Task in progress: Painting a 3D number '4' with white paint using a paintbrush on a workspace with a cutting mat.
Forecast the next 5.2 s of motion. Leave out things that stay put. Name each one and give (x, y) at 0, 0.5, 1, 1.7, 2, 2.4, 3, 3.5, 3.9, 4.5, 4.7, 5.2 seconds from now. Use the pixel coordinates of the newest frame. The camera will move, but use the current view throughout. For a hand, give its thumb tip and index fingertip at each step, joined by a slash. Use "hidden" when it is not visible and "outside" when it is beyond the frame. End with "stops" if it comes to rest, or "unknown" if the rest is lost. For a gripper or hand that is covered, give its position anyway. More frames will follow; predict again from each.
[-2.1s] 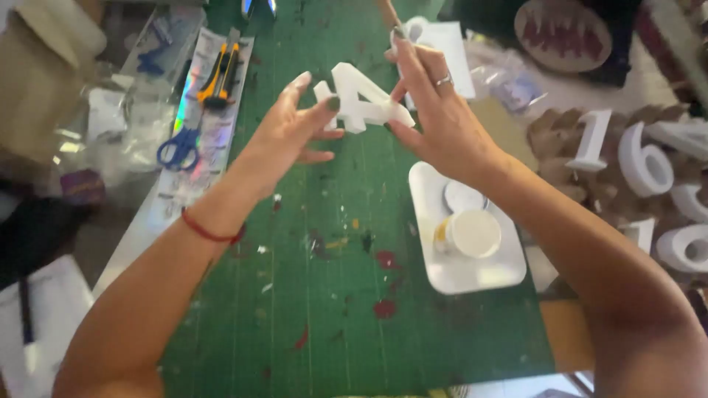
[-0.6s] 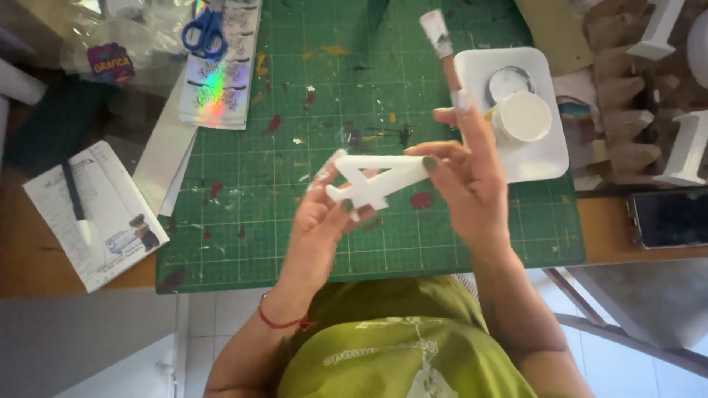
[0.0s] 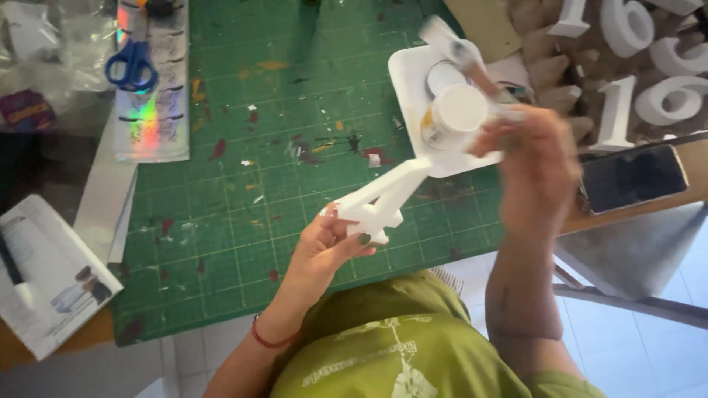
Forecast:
white 3D number 4: (378, 202) (389, 181) (400, 150) (393, 155) (377, 165) (373, 178) (376, 183) (374, 182) (374, 182) (367, 182) stops
wooden paintbrush: (476, 72) (511, 111) (483, 105) (524, 134) (513, 181) (466, 210) (441, 212) (442, 216) (437, 213) (444, 212) (439, 210) (417, 200)
left hand: (362, 236)/(369, 216) (382, 214)/(377, 195) (391, 185)/(385, 158) (384, 188)/(383, 161) (367, 206)/(352, 176) (358, 214)/(347, 207) (359, 219)/(346, 215) (354, 215)/(351, 190) (354, 215)/(349, 192) (351, 216)/(345, 186) (353, 217)/(344, 187) (357, 215)/(347, 187)
right hand: (510, 143)/(511, 117) (522, 118)/(523, 109) (506, 121)/(502, 109) (555, 159)/(555, 137) (545, 189)/(555, 186) (486, 213)/(515, 219) (451, 220)/(472, 226) (462, 224)/(469, 230) (456, 221)/(464, 226) (469, 219)/(476, 225) (464, 215)/(470, 224) (426, 205)/(425, 207)

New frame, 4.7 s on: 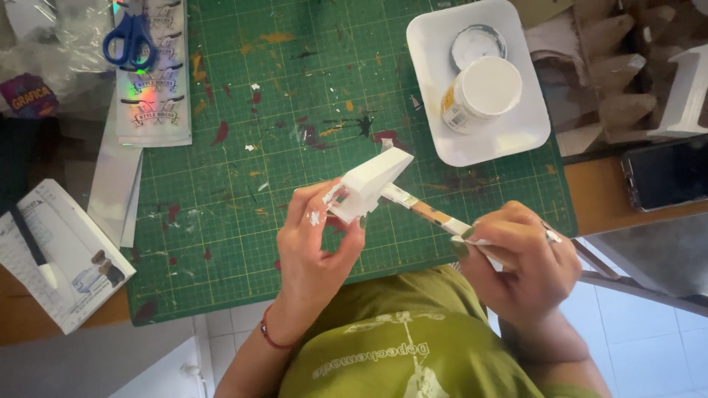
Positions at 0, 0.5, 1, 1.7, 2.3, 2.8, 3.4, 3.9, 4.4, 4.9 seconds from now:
wooden paintbrush: (448, 221) (423, 209) (435, 217) (422, 214) (542, 107) (519, 99) (535, 115) (465, 229) (422, 216) (420, 206)
left hand: (354, 220)/(343, 188) (359, 217)/(347, 188) (349, 216)/(341, 187) (353, 219)/(345, 189) (346, 214)/(340, 178) (347, 214)/(339, 176) (347, 212)/(337, 173) (344, 213)/(332, 171) (357, 204)/(340, 166) (368, 204)/(351, 161)
right hand: (477, 227)/(482, 240) (432, 215)/(431, 218) (455, 228)/(451, 231) (429, 219)/(426, 219) (549, 99)/(549, 103) (533, 87)/(528, 94) (572, 107)/(561, 112) (486, 233)/(485, 242) (437, 234)/(433, 231) (435, 217)/(429, 215)

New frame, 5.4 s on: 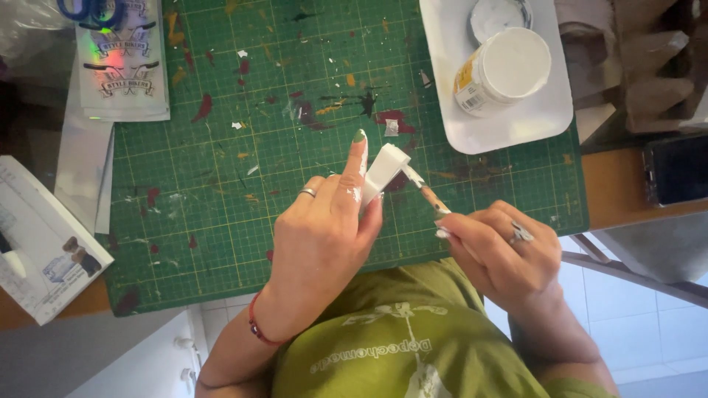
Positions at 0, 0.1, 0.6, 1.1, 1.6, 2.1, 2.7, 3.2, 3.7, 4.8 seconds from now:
white 3D number 4: (384, 170) (384, 170) (386, 173) (388, 173) (386, 169) (378, 174) (380, 180) (382, 194) (384, 192) (380, 171)
wooden paintbrush: (438, 205) (445, 213) (428, 200) (428, 202) (436, 219) (432, 216) (506, 260) (504, 198) (490, 196) (431, 238)
left hand: (371, 188)/(358, 145) (368, 189)/(357, 146) (371, 190)/(360, 148) (376, 194)/(362, 148) (372, 189)/(358, 143) (359, 194)/(345, 152) (330, 204)/(345, 179) (351, 206)/(359, 209) (357, 209)/(358, 207) (357, 206)/(355, 169)
right hand: (450, 225)/(447, 220) (456, 233)/(452, 228) (433, 218)/(432, 213) (432, 221)/(431, 217) (449, 246)/(438, 241) (450, 239)/(437, 235) (559, 275)/(546, 283) (556, 216)/(543, 216) (539, 204)/(526, 203) (462, 267)/(455, 259)

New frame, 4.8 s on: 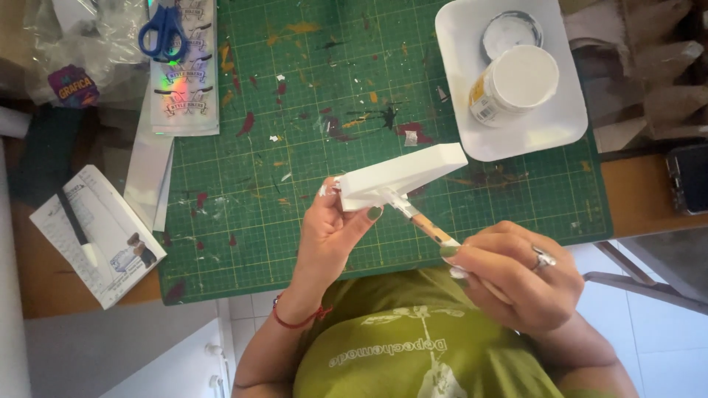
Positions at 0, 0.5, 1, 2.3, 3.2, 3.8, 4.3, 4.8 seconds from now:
white 3D number 4: (395, 178) (395, 175) (393, 169) (392, 166) (383, 162) (386, 168) (384, 165) (370, 157)
wooden paintbrush: (437, 234) (424, 231) (421, 234) (424, 218) (434, 211) (430, 201) (435, 191) (458, 193)
left hand: (373, 210)/(372, 177) (378, 206)/(374, 175) (375, 202)/(372, 175) (367, 203)/(355, 179) (363, 201)/(350, 174) (376, 205)/(354, 184) (379, 202)/(356, 181) (356, 198)/(340, 176)
right hand: (466, 261)/(459, 254) (450, 248)/(435, 244) (446, 255)/(432, 248) (444, 241)/(430, 238) (471, 232)/(444, 231) (445, 220)/(431, 220) (451, 214)/(437, 214) (482, 225)/(470, 218)

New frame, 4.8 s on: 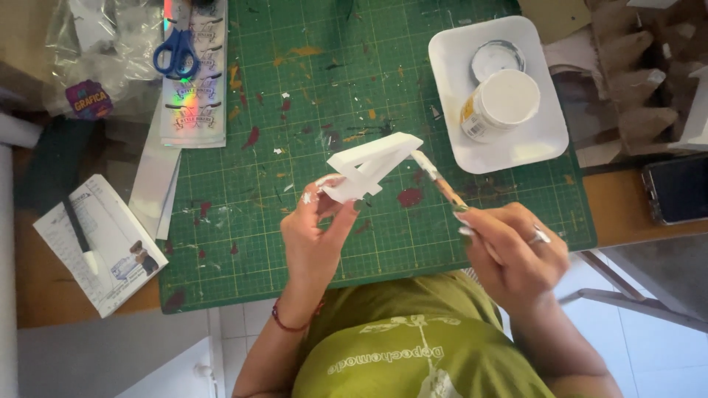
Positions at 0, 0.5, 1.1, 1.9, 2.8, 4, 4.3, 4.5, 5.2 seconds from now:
wooden paintbrush: (454, 198) (449, 197) (496, 171) (420, 204) (411, 205) (441, 219) (413, 202) (405, 197) (486, 181)
left hand: (357, 203)/(343, 183) (366, 208)/(351, 187) (348, 202)/(345, 183) (364, 208)/(351, 186) (361, 200)/(347, 179) (354, 202)/(355, 182) (368, 203)/(361, 183) (368, 203)/(360, 184) (357, 203)/(350, 178)
right hand: (476, 227)/(464, 220) (472, 206)/(463, 207) (538, 174)/(521, 176) (445, 225)/(429, 228) (435, 232)/(419, 233) (465, 240)/(457, 242) (433, 223)/(426, 227) (418, 217)/(408, 218) (539, 201)/(511, 208)

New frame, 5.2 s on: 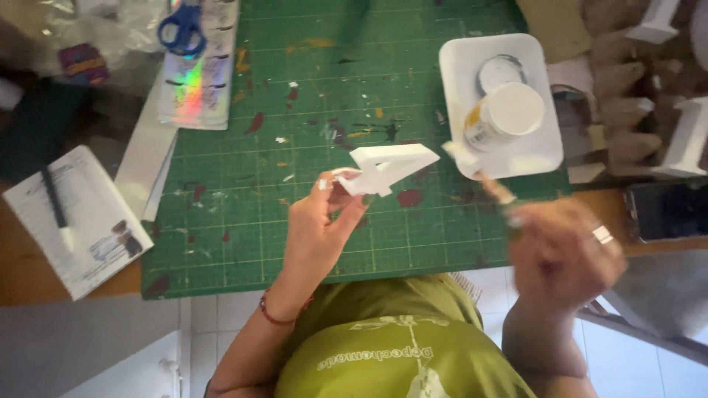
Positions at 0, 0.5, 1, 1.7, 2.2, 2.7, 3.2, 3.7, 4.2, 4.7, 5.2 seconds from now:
white 3D number 4: (385, 168) (392, 169) (394, 158) (402, 168) (404, 171) (405, 169) (401, 174) (394, 175) (394, 176) (390, 175) (373, 183)
wooden paintbrush: (496, 190) (533, 124) (576, 131) (478, 220) (431, 210) (424, 208) (416, 201) (424, 210) (419, 198) (409, 198) (417, 208)
left hand: (363, 201)/(358, 176) (365, 191)/(365, 167) (367, 155)/(377, 109) (407, 141)/(408, 130) (411, 146)/(409, 136) (413, 152)/(408, 138) (408, 149)/(407, 139) (404, 147)/(403, 135) (405, 149)/(389, 150) (401, 143)/(385, 149) (386, 142)/(365, 148)
right hand: (545, 213)/(519, 218) (543, 128)/(540, 125) (617, 129)/(603, 134) (509, 234)/(498, 239) (450, 225)/(438, 224) (438, 219)/(431, 223) (426, 210)/(420, 210) (448, 222)/(434, 224) (432, 210)/(427, 211) (422, 212)/(414, 206) (438, 221)/(427, 219)

